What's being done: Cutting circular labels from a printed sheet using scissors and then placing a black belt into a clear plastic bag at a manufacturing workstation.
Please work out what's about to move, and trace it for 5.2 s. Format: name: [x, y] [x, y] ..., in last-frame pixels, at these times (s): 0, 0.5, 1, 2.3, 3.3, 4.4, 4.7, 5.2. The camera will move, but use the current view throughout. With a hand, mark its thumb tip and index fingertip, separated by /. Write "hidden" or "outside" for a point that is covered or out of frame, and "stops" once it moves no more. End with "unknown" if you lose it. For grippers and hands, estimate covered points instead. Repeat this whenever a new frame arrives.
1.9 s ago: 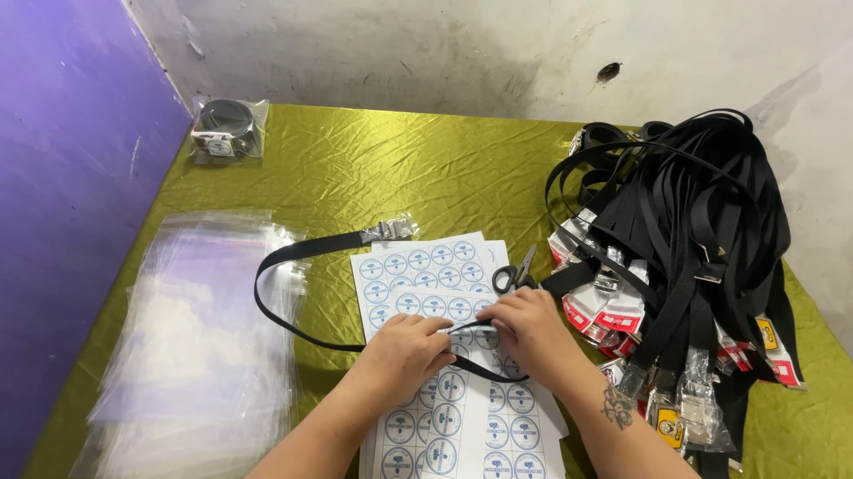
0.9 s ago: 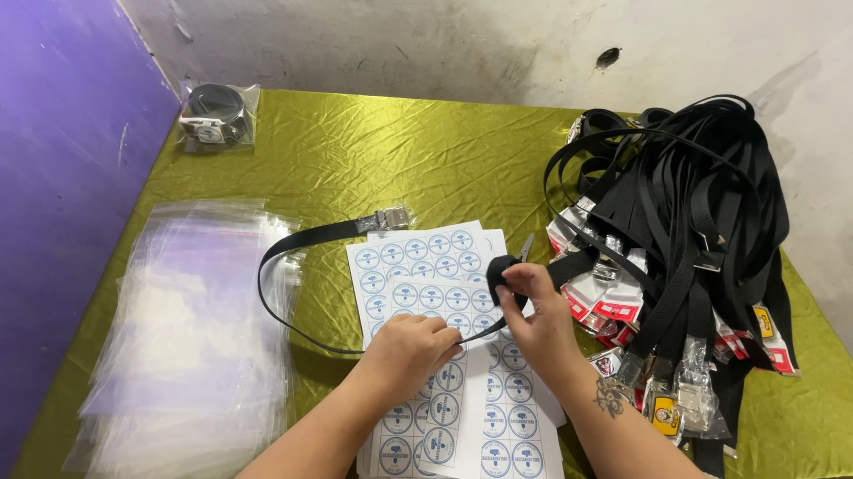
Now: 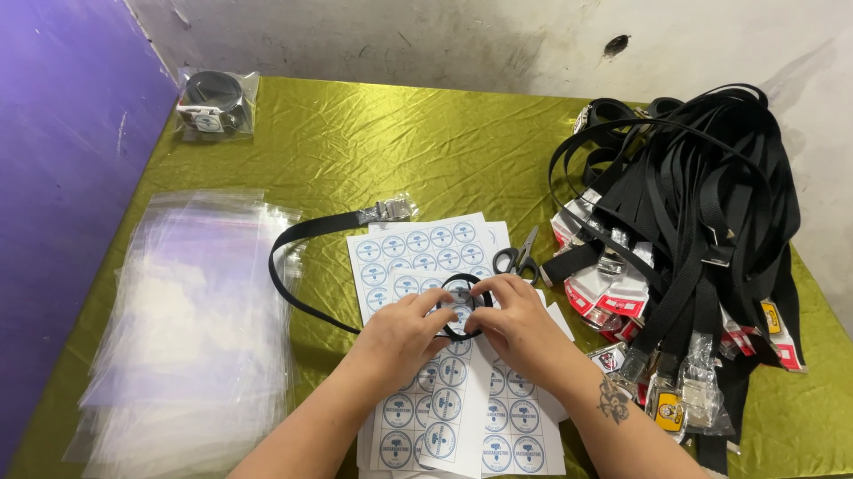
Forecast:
black belt with metal buckle: [446, 309] [448, 303] [451, 298] [453, 296] [453, 289] [448, 291] [453, 290] [453, 286]
left hand: [444, 340]/[449, 320] [446, 330]/[451, 319] [450, 330]/[445, 310] [439, 316]/[439, 304] [432, 307]/[437, 296] [428, 307]/[431, 302] [448, 317]/[449, 312] [421, 300]/[425, 289]
right hand: [478, 321]/[472, 330] [472, 311]/[466, 303] [459, 330]/[453, 324] [456, 319]/[447, 313] [477, 308]/[466, 306] [492, 301]/[480, 302] [456, 325]/[450, 312] [480, 310]/[465, 305]

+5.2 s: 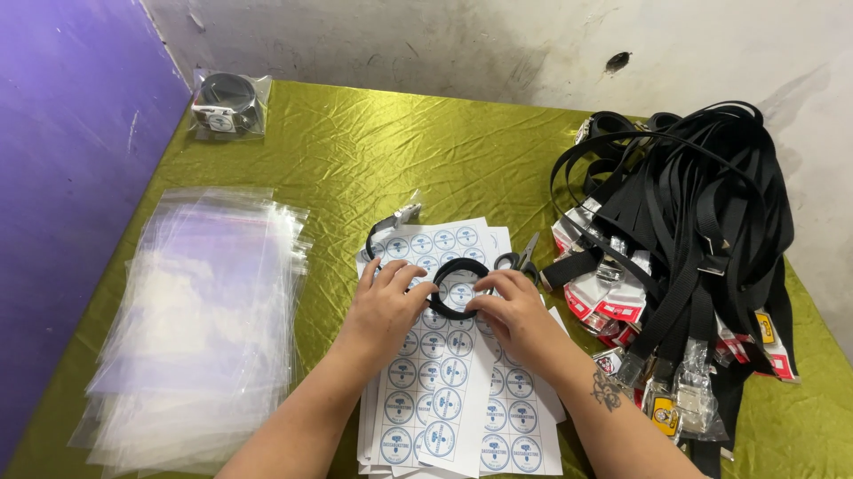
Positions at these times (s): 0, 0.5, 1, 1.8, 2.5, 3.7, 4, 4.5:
black belt with metal buckle: [457, 287] [457, 286] [466, 307] [469, 311] [468, 309] [480, 314] [456, 285] [456, 284]
left hand: [425, 300]/[429, 290] [394, 280]/[399, 273] [439, 323]/[445, 309] [440, 326]/[450, 306] [448, 333]/[424, 257] [449, 332]/[469, 304] [440, 313]/[441, 295] [394, 299]/[389, 252]
right hand: [483, 312]/[469, 306] [494, 304]/[479, 302] [487, 310]/[485, 308] [482, 296]/[477, 275] [495, 315]/[484, 279] [486, 291]/[475, 278] [465, 313]/[467, 297] [467, 309]/[468, 303]

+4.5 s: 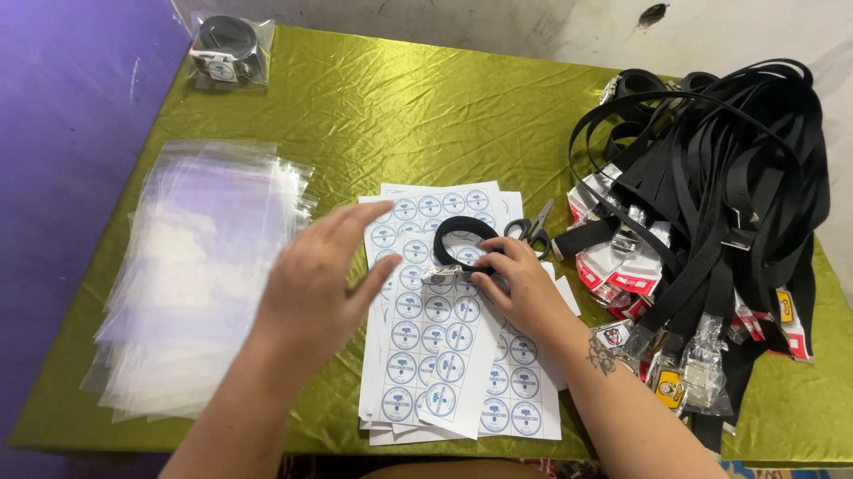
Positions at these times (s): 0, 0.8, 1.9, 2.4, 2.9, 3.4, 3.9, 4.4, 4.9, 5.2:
black belt with metal buckle: [464, 249] [465, 248] [471, 242] [512, 210] [528, 206] [465, 235] [459, 234] [456, 238] [467, 251] [468, 250]
clear plastic bag: hidden [235, 256] [245, 243] [384, 212] [415, 213] [405, 197] stops
left hand: [399, 261]/[394, 211] [246, 241]/[228, 222] [240, 242]/[237, 242] [360, 254]/[363, 251] [416, 274]/[423, 234] [447, 250]/[451, 228] [437, 245]/[450, 240] [438, 244]/[453, 242] [443, 277]/[450, 242] [442, 268]/[447, 258]
right hand: [474, 275]/[476, 269] [470, 284]/[467, 260] [479, 270]/[470, 258] [517, 243]/[512, 227] [530, 239]/[526, 221] [479, 277]/[475, 259] [483, 266]/[481, 253] [482, 272]/[483, 262] [488, 283]/[486, 271] [474, 287]/[469, 261]

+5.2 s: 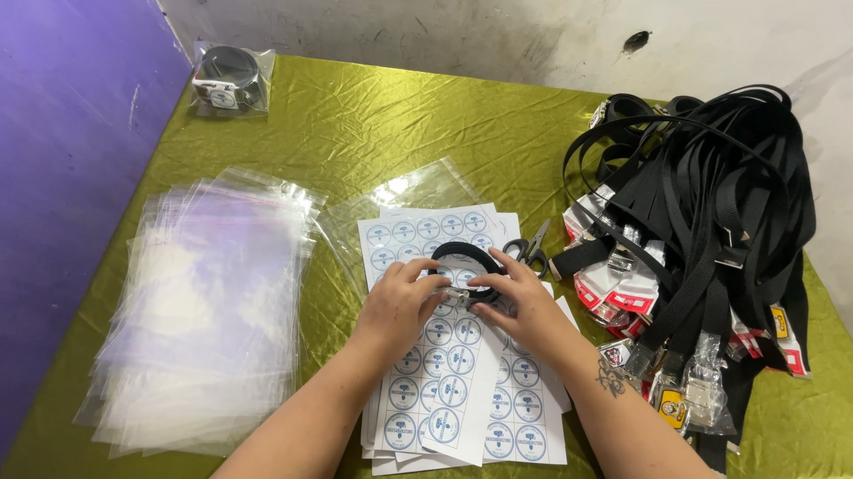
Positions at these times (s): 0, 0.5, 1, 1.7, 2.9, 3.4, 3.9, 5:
black belt with metal buckle: [467, 271] [475, 256] [523, 228] [520, 225] [480, 255] [472, 278] [469, 265] [503, 243]
clear plastic bag: [404, 220] [404, 220] [391, 226] [394, 218] [374, 212] [372, 205] [385, 205] [439, 194]
left hand: [441, 289]/[445, 280] [453, 287]/[429, 242] [449, 292]/[431, 261] [405, 251]/[398, 233] [383, 259]/[397, 229] [387, 268]/[401, 248] [399, 268]/[418, 233] [452, 302]/[371, 237]
right hand: [473, 309]/[468, 282] [487, 277]/[487, 269] [538, 243]/[531, 237] [535, 247]/[530, 241] [492, 277]/[496, 271] [472, 316]/[474, 292] [477, 287]/[484, 277] [506, 276]/[515, 269]

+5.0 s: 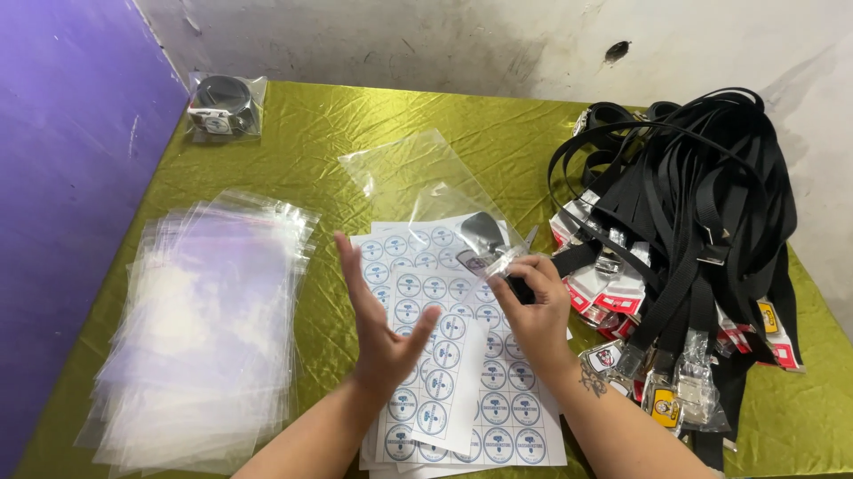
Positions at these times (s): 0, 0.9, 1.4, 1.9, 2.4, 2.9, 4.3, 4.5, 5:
black belt with metal buckle: [488, 250] [452, 277] [429, 284] [442, 276] [436, 282] [442, 278] [437, 279] [438, 273] [439, 271]
clear plastic bag: [424, 206] [397, 238] [394, 246] [449, 266] [449, 274] [458, 280] [459, 294] stops
left hand: [437, 308]/[355, 249] [431, 286]/[411, 248] [421, 276]/[420, 252] [471, 333]/[473, 299] [433, 295]/[438, 275] [403, 270]/[426, 253] [429, 300]/[434, 264] [433, 302]/[447, 276] [436, 304]/[447, 272]
right hand: [492, 282]/[501, 275] [449, 301]/[460, 286] [430, 317]/[439, 299] [450, 309]/[458, 290] [439, 316]/[455, 302] [441, 304]/[446, 286] [431, 339]/[445, 314] [442, 330]/[439, 312] [439, 331]/[436, 314]

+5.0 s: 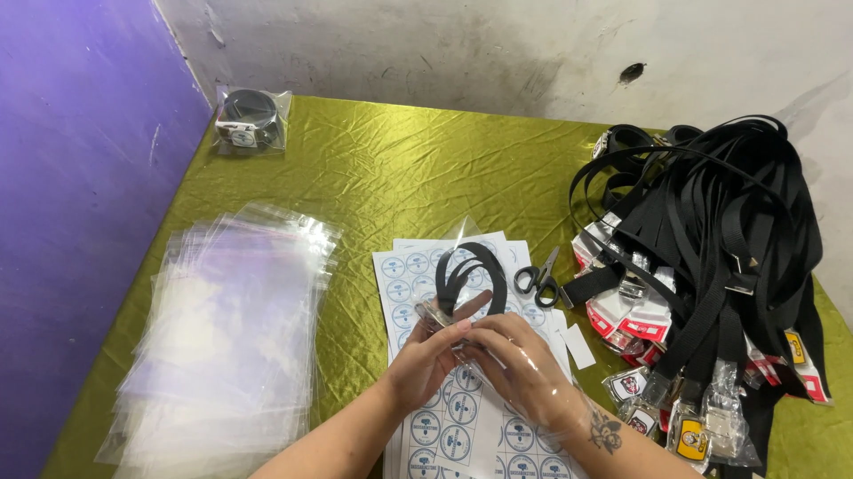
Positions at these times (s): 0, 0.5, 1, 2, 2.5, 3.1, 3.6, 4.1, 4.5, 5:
black belt with metal buckle: [469, 289] [467, 286] [468, 287] [471, 291] [433, 272] [452, 258] [447, 219] stops
clear plastic bag: [490, 315] [492, 315] [495, 318] [492, 306] [465, 285] [492, 263] [476, 217] [487, 222] stops
black-handled scissors: [540, 279] [540, 279] [540, 279] [540, 279] [540, 279] [540, 279] [540, 279] [530, 278] [554, 303] [537, 270]
cut strip of circular labels: [469, 416] [469, 416] [469, 416] [469, 416] [469, 416] [469, 416] [469, 416] [466, 398] [451, 376] [427, 327]
left hand: [466, 322]/[475, 290] [469, 328]/[482, 299] [473, 334]/[473, 286] [474, 335]/[482, 298] [444, 303]/[455, 273] [413, 288]/[432, 275] [438, 305]/[436, 280] [481, 380]/[463, 328] [459, 357]/[437, 313] [423, 310]/[384, 278]
right hand: [468, 350]/[466, 333] [475, 348]/[459, 323] [465, 358]/[472, 319] [475, 346]/[481, 333] [502, 325]/[493, 303] [567, 242]/[530, 236] [546, 180]/[549, 191] [524, 280]/[541, 275] [565, 311]/[575, 297] [544, 281]/[532, 272]

